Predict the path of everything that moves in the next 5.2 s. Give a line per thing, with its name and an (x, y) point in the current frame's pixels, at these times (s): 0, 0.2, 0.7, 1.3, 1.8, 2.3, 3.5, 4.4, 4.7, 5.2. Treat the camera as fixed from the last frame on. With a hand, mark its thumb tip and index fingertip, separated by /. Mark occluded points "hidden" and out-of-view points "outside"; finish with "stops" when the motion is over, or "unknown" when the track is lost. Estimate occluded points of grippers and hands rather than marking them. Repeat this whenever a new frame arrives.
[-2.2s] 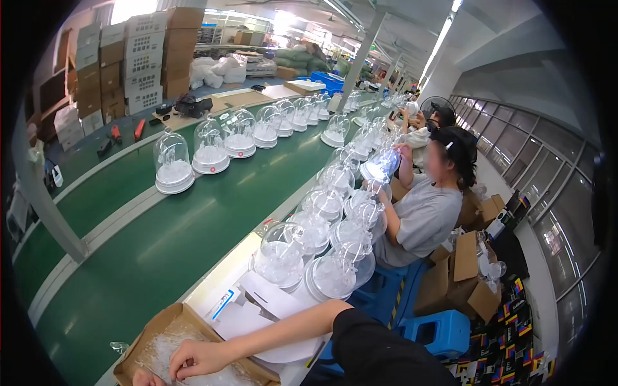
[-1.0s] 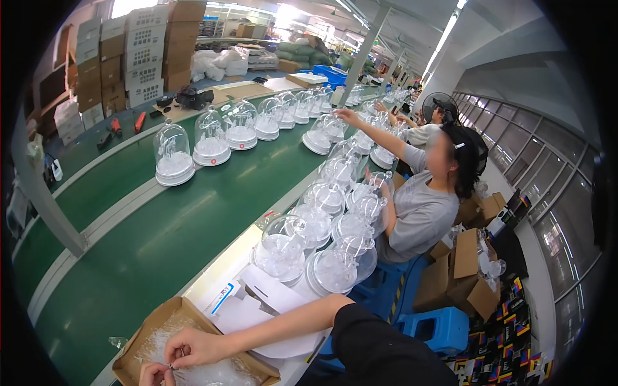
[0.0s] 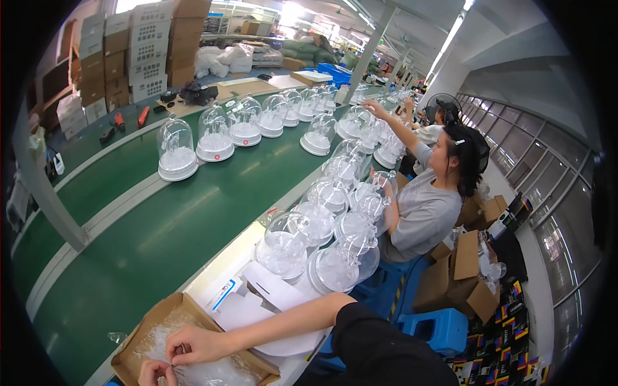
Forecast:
green folded hang tag: hidden hidden hidden hidden hidden (157, 319) (174, 330) (184, 345) (188, 360) (176, 363)
clear plastic loop fastener: (171, 364) (172, 363) (176, 356) (181, 348) (184, 346) (180, 329) hidden hidden hidden (189, 338)
left hand: (169, 369)/(166, 366) (170, 367)/(167, 364) (194, 367)/(189, 364) (183, 355)/(179, 352) (184, 354)/(180, 352) (185, 355)/(153, 332) (171, 354)/(166, 351) (182, 357)/(173, 347) (189, 364)/(181, 359) (173, 366)/(161, 357)
right hand: (177, 364)/(177, 360) (178, 360)/(178, 356) (197, 362)/(191, 358) (186, 344)/(182, 344) (187, 339)/(186, 341) (191, 323)/(184, 324) (187, 308)/(188, 314) (185, 314)/(187, 317) (183, 316)/(185, 320) (185, 328)/(189, 334)

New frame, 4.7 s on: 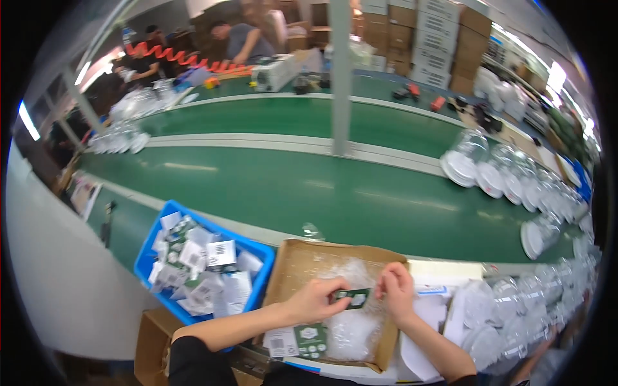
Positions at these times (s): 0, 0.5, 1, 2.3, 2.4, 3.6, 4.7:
green folded hang tag: (351, 298) (342, 291) (347, 301) (340, 299) (340, 299) (335, 311) (337, 307)
left hand: (348, 300)/(348, 292) (337, 289)/(337, 276) (343, 298)/(340, 290) (343, 295)/(349, 280) (344, 295)/(348, 280) (344, 300)/(356, 290) (341, 300)/(356, 290)
right hand: (385, 271)/(384, 275) (375, 279)/(373, 285) (377, 277)/(375, 279) (373, 282)/(370, 282) (373, 282)/(370, 282) (371, 283)/(370, 286) (366, 284)/(366, 285)

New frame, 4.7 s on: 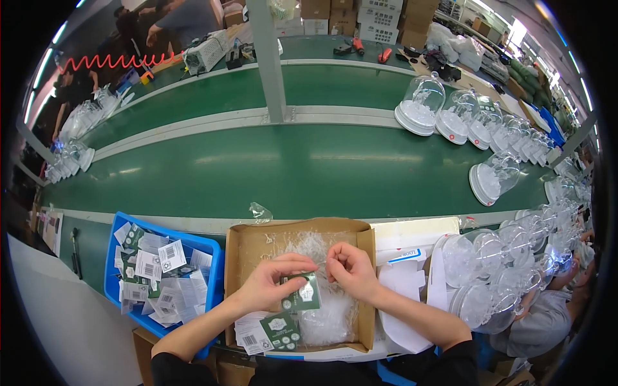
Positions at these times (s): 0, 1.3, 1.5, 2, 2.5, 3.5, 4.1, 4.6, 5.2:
left hand: (303, 283)/(316, 270) (311, 285)/(311, 265) (309, 281)/(310, 262) (307, 273)/(309, 253) (311, 274)/(314, 256) (311, 276)/(315, 258) stops

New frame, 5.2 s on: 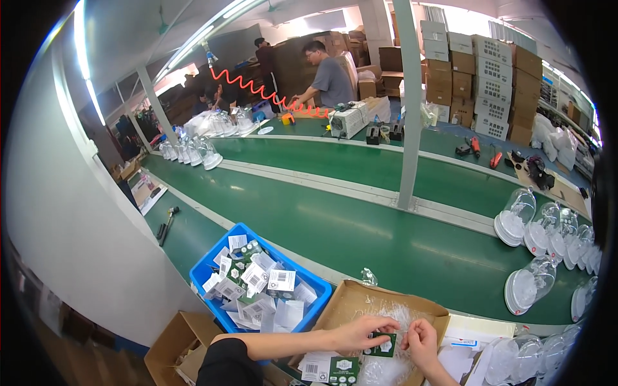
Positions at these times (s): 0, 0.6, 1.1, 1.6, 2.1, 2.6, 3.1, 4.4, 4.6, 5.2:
green folded hang tag: (380, 344) (379, 343) (379, 343) (380, 343) (381, 342) (381, 341) (390, 337) (477, 268) (486, 256) (490, 249)
clear plastic loop fastener: (404, 331) (403, 331) hidden hidden hidden (406, 330) (416, 322) (501, 255) (508, 241) (503, 236)

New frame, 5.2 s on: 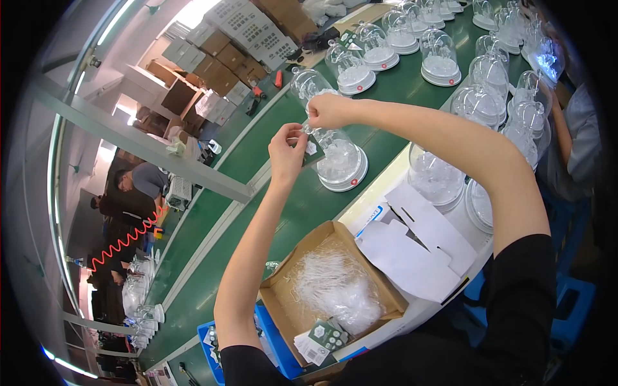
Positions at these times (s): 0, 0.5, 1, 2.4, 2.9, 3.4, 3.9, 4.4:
green folded hang tag: (309, 149) (298, 157) (297, 166) (277, 200) (267, 203) (259, 206) (251, 208) (241, 137)
clear dome with white base: (338, 160) (338, 160) (338, 160) (338, 160) (338, 160) (281, 212) (281, 207) (262, 132)
left hand: (305, 135)/(302, 129) (297, 142)/(295, 137) (303, 140)/(297, 140) (307, 149)/(306, 142) (303, 157)/(302, 151) (284, 165)/(283, 160) (282, 175)/(282, 165) (243, 125)/(237, 127)
right hand: (313, 125)/(318, 122) (308, 134)/(315, 131) (309, 135)/(317, 132) (310, 145)/(314, 142) (306, 154)/(308, 148) (368, 228)/(361, 223) (417, 267)/(416, 265) (433, 291)/(427, 288)

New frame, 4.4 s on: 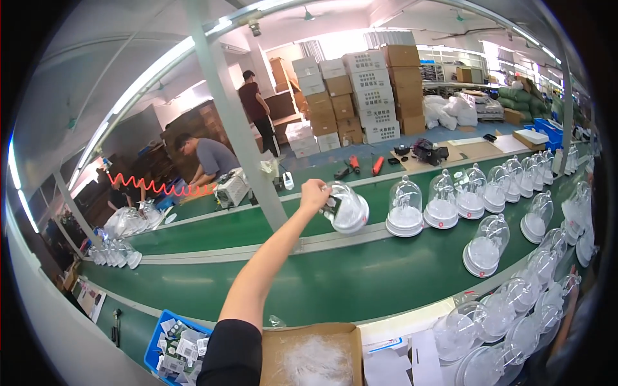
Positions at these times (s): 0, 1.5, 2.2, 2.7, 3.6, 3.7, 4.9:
green folded hang tag: (330, 205) (280, 192) hidden hidden hidden hidden hidden
clear dome with white base: (346, 209) (235, 239) stops
clear plastic loop fastener: hidden hidden (318, 352) (312, 359) (302, 357) (302, 355) (315, 338)
left hand: (331, 189)/(325, 186) outside/(329, 370) (311, 354)/(314, 350) (309, 357)/(311, 353) (299, 356)/(299, 357) (297, 354)/(297, 356) (283, 355)/(289, 348)
right hand: outside (382, 366)/(380, 360) (321, 364)/(320, 360) (317, 366)/(315, 363) (311, 365)/(309, 358) (309, 366)/(308, 358) (320, 345)/(317, 342)

